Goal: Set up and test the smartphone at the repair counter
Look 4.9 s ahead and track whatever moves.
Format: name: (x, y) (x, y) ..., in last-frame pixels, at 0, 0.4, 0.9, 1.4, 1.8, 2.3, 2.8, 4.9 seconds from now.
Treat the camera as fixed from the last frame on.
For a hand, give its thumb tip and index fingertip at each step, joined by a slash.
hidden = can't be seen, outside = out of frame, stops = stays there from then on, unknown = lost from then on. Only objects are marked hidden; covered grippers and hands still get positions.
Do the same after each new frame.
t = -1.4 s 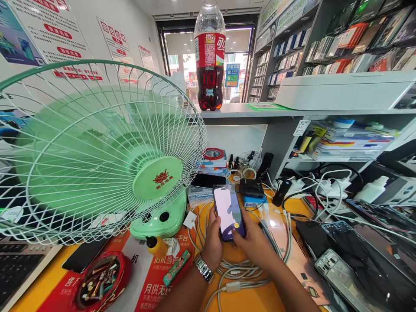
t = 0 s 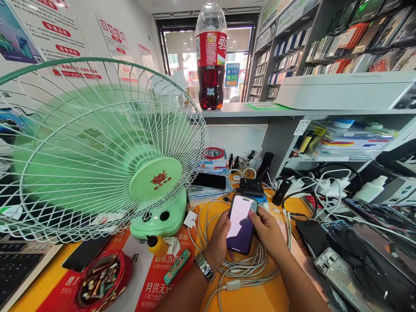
smartphone with lit screen: (241, 224) (246, 230) (247, 229) (248, 229) (252, 232) (253, 232) (251, 230) (240, 223)
left hand: (230, 219)/(234, 207) (235, 223)/(240, 213) (235, 224)/(238, 211) (241, 230)/(242, 213) (243, 240)/(242, 220) (243, 237)/(240, 218) unknown
right hand: (247, 214)/(245, 212) (256, 208)/(254, 217) (259, 207)/(258, 221) (257, 207)/(254, 218) (252, 209)/(253, 212) (263, 207)/(255, 213) (258, 208)/(252, 211) (236, 223)/(245, 204)

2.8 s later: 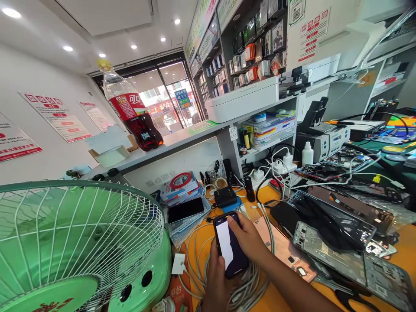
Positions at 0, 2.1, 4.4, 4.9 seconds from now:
smartphone with lit screen: (231, 244) (221, 241) (230, 245) (231, 248)
right hand: (228, 218)/(227, 223) (218, 244)/(220, 219) (219, 246)/(225, 209) (221, 233)/(227, 215)

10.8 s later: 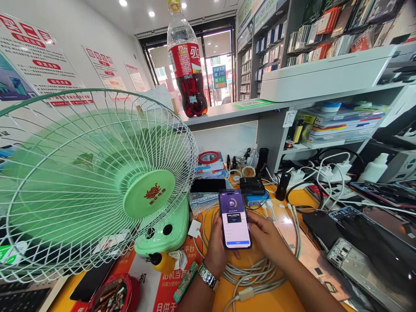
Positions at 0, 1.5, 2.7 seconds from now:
right hand: (245, 222)/(233, 214) (243, 237)/(235, 211) (245, 239)/(234, 212)

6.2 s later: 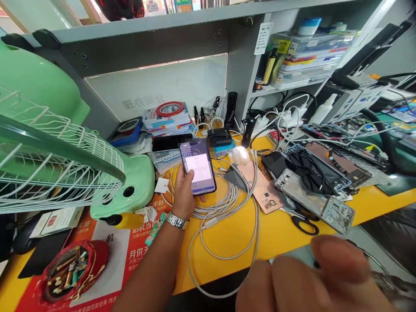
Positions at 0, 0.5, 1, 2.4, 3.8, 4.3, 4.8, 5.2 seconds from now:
left hand: (194, 170)/(192, 159) (196, 172)/(193, 159) (190, 170)/(194, 159) (191, 170)/(199, 160) (185, 165)/(193, 161) unknown

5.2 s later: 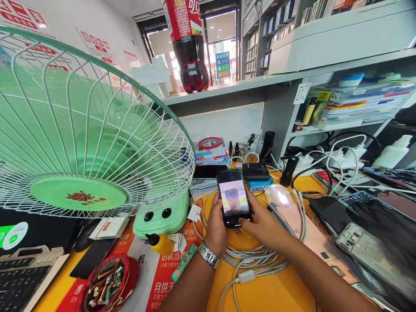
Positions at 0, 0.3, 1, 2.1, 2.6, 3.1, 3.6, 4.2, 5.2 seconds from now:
right hand: (240, 219)/(235, 190) (233, 222)/(239, 186) (238, 219)/(235, 193) (242, 222)/(234, 188) (242, 215)/(233, 189) (245, 205)/(233, 194) (238, 220)/(234, 191) (245, 212)/(236, 192) (241, 219)/(237, 191)

